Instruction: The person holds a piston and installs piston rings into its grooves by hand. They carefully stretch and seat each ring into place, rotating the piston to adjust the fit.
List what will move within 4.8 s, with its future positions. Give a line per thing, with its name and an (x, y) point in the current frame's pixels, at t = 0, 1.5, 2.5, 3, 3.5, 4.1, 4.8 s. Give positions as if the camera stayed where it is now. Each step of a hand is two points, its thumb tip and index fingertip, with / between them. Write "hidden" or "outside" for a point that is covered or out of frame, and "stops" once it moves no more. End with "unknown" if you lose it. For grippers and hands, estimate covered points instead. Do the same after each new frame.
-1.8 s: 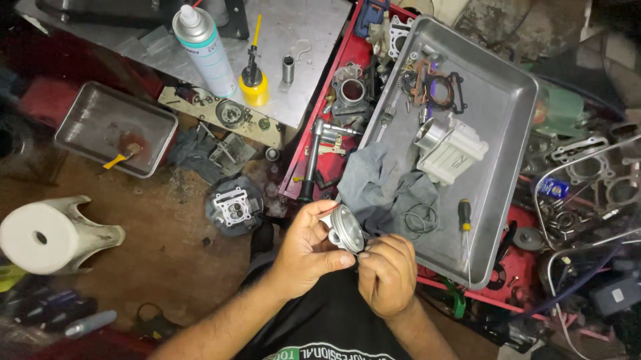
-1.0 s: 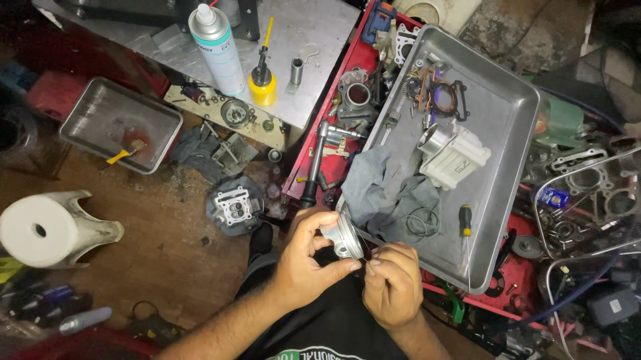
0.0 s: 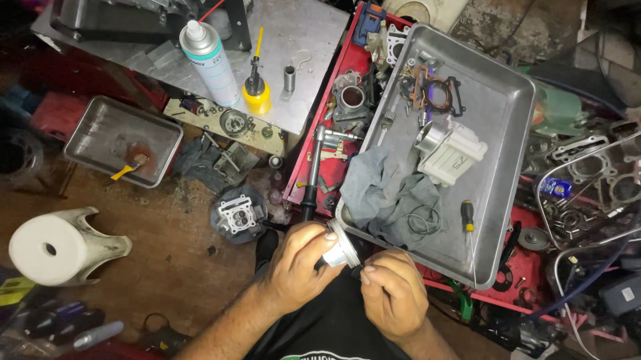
silver piston: (340, 247) (323, 254) (352, 253) (368, 248) (365, 245) (352, 257) (344, 242)
thin dark piston ring: (354, 250) (374, 252) (387, 241) (395, 239) (395, 236) (385, 263) (374, 247)
left hand: (343, 252)/(330, 237) (300, 276)/(335, 225) (339, 269)/(351, 239) (349, 257)/(364, 230) (356, 269)/(356, 224) (340, 246)/(349, 238) (335, 257)/(335, 215)
right hand: (367, 275)/(371, 271) (405, 258)/(402, 252) (375, 271)/(376, 252) (368, 274)/(375, 244) (371, 263)/(376, 237) (363, 269)/(371, 260) (368, 265)/(367, 244)

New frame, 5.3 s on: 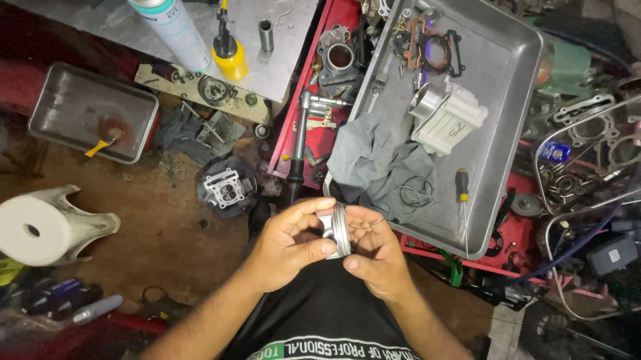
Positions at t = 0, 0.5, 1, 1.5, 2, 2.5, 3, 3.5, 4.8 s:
silver piston: (335, 231) (333, 234) (330, 236) (336, 227) (332, 232) (332, 238) (333, 241) (334, 241) (330, 218)
thin dark piston ring: (365, 228) (367, 228) (371, 216) (377, 216) (373, 224) (371, 228) (371, 231) (370, 229) (367, 243)
left hand: (334, 248)/(332, 201) (323, 235)/(331, 204) (312, 214)/(328, 216) (328, 240)/(331, 202) (322, 234)/(331, 207) (320, 242)/(327, 209) (322, 247)/(329, 214) (323, 247)/(329, 211) (327, 240)/(317, 202)
right hand: (346, 262)/(348, 211) (342, 268)/(354, 210) (333, 277)/(349, 201) (339, 260)/(356, 199) (340, 267)/(349, 203) (341, 270)/(348, 208) (339, 278)/(348, 208) (340, 278)/(349, 208) (358, 247)/(352, 240)

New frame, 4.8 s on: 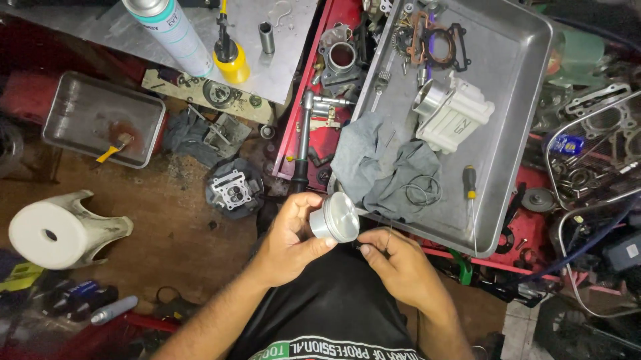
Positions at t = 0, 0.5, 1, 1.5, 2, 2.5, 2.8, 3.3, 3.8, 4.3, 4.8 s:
silver piston: (335, 219) (342, 224) (341, 222) (341, 214) (340, 212) (341, 212) (343, 214) (345, 217) (345, 224) stops
thin dark piston ring: (374, 243) (370, 236) (377, 221) (360, 209) (355, 211) (354, 212) (356, 215) (358, 216) (354, 216) stops
left hand: (332, 241)/(321, 203) (339, 244)/(333, 209) (340, 242)/(331, 209) (334, 224)/(330, 204) (335, 220)/(330, 205) (338, 223)/(332, 204) (338, 225)/(334, 206) (342, 231)/(332, 208) (348, 241)/(336, 215) (348, 240)/(339, 217) (344, 238)/(337, 219)
right hand: (364, 247)/(358, 240) (374, 242)/(368, 223) (386, 231)/(386, 224) (369, 229)/(371, 222) (364, 237)/(367, 230) (361, 238)/(362, 236) (363, 240)/(363, 237) (369, 244)/(372, 239) (363, 249)/(366, 246) stops

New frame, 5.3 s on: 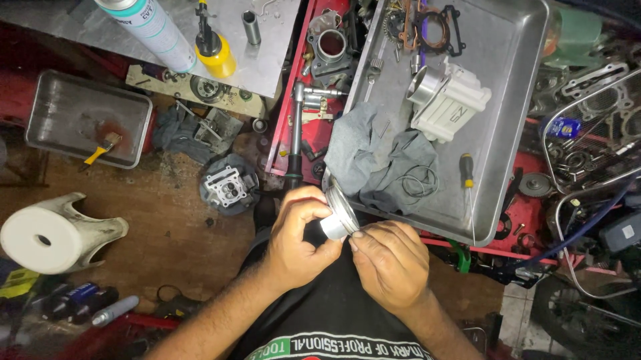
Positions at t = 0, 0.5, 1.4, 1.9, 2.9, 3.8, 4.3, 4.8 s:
silver piston: (339, 217) (338, 218) (336, 227) (330, 237) (339, 235) (354, 243) (356, 242) (349, 246)
thin dark piston ring: (342, 205) (343, 205) (348, 227) (334, 237) (350, 233) (364, 239) (366, 239) (358, 248)
left hand: (336, 230)/(326, 211) (335, 231)/(326, 210) (326, 252)/(314, 215) (310, 259)/(312, 216) (343, 270)/(332, 222) (351, 258)/(352, 238) (345, 256)/(357, 236) (346, 268)/(350, 223)
right hand: (354, 240)/(356, 237) (352, 240)/(356, 237) (336, 268)/(345, 253) (352, 231)/(346, 216) (360, 218)/(361, 209) (359, 260)/(358, 212) (355, 262)/(359, 215) (351, 283)/(358, 222)

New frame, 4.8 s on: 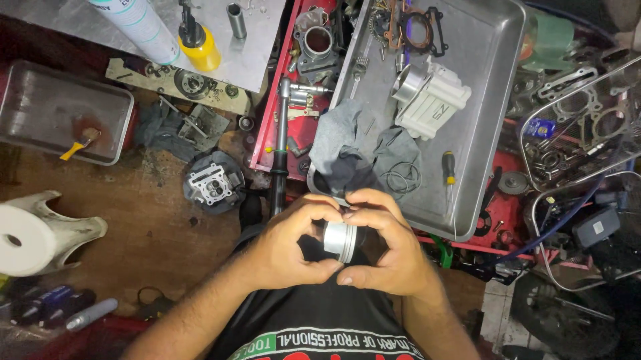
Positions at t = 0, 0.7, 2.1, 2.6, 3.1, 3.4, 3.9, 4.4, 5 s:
silver piston: (340, 241) (345, 246) (339, 236) (340, 238) (340, 238) (340, 238) (360, 226) (356, 263) (315, 228)
left hand: (336, 264)/(341, 218) (336, 269)/(342, 224) (336, 261)/(335, 217) (337, 261)/(339, 217) (337, 262)/(339, 217) (336, 263)/(338, 217) (329, 240)/(325, 211) (345, 263)/(356, 251) (316, 253)/(304, 211)
right hand: (341, 278)/(349, 217) (342, 275)/(354, 222) (339, 266)/(357, 206) (339, 265)/(359, 207) (339, 268)/(357, 207) (339, 266)/(358, 207) (363, 255)/(369, 194) (348, 245)/(332, 209) (423, 207)/(423, 207)

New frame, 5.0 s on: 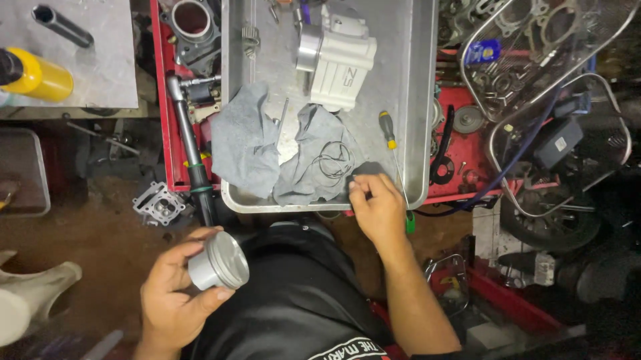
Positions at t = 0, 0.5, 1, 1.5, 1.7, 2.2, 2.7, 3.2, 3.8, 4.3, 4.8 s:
silver piston: (218, 262) (211, 243) (215, 253) (215, 272) (232, 285) (236, 288) (214, 259) (208, 260) (210, 260) (213, 260) (222, 254)
thin silver piston ring: (335, 161) (351, 158) (306, 197) (255, 227) (266, 229) (260, 240) (237, 250) (208, 254) (208, 251) (213, 251) (235, 252)
left hand: (226, 292)/(200, 248) (218, 273)/(197, 227) (201, 283)/(214, 218) (210, 306)/(216, 241) (233, 312)/(231, 259) (240, 313)/(235, 267) (225, 269)/(189, 247) (213, 261)/(173, 259) (218, 263)/(174, 261) (220, 265)/(179, 259) (241, 288)/(214, 234)
right hand: (355, 184)/(356, 184) (354, 177)/(354, 180) (326, 208)/(324, 212) (288, 229)/(277, 208) (279, 215)/(272, 207) (254, 219)/(250, 218) (265, 263)/(266, 252) (243, 278)/(247, 277) (245, 273)/(248, 274) (238, 281)/(248, 275) (239, 291)/(248, 259)

